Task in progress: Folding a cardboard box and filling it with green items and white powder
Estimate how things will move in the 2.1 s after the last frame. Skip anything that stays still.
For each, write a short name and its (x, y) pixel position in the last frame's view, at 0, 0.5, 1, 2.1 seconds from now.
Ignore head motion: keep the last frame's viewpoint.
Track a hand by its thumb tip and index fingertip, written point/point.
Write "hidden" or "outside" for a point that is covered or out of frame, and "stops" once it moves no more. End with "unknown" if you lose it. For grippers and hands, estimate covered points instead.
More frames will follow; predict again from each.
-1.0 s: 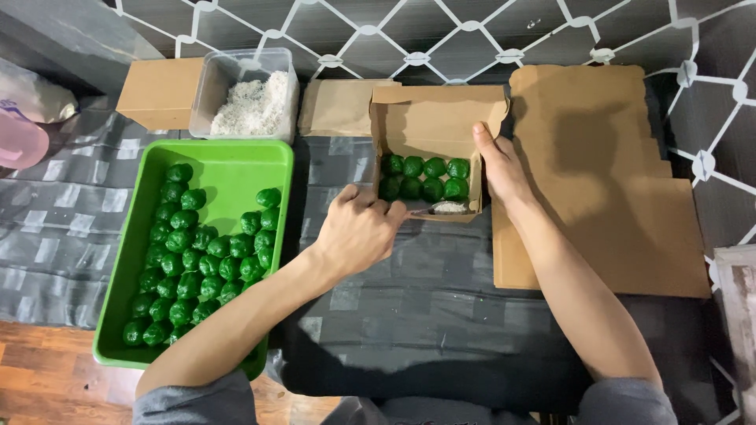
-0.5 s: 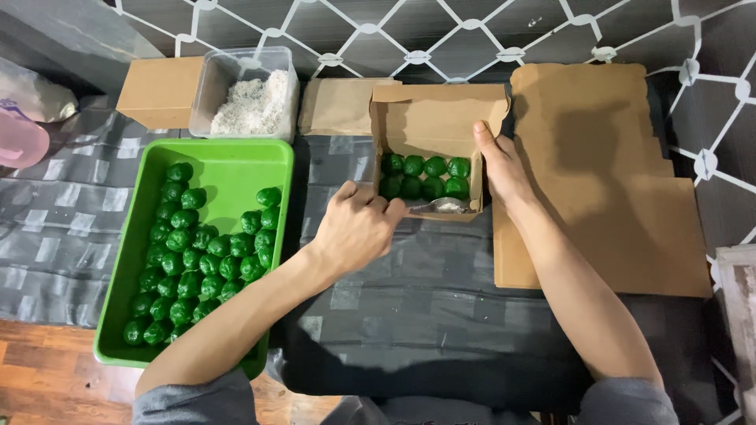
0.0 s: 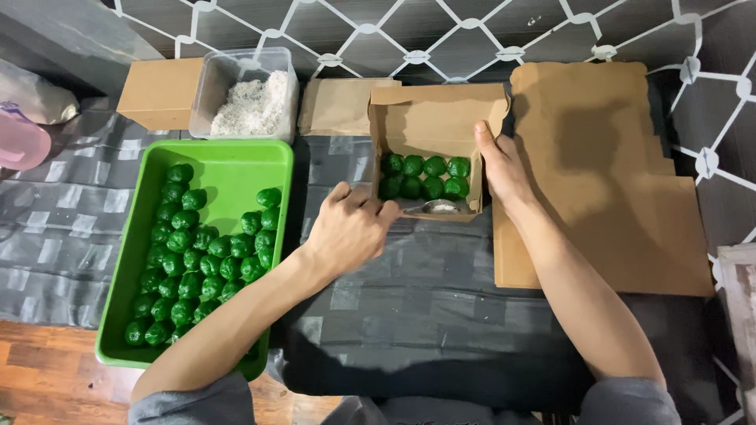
metal spoon: (424, 209) (404, 213) (390, 214) (400, 183)
left hand: (376, 211)/(377, 221) (358, 219)/(363, 223) (354, 210)/(351, 221) (355, 229)/(369, 242)
right hand: (477, 126)/(479, 158) (482, 121)/(490, 155) (476, 111)/(483, 145) (448, 194)/(452, 194)

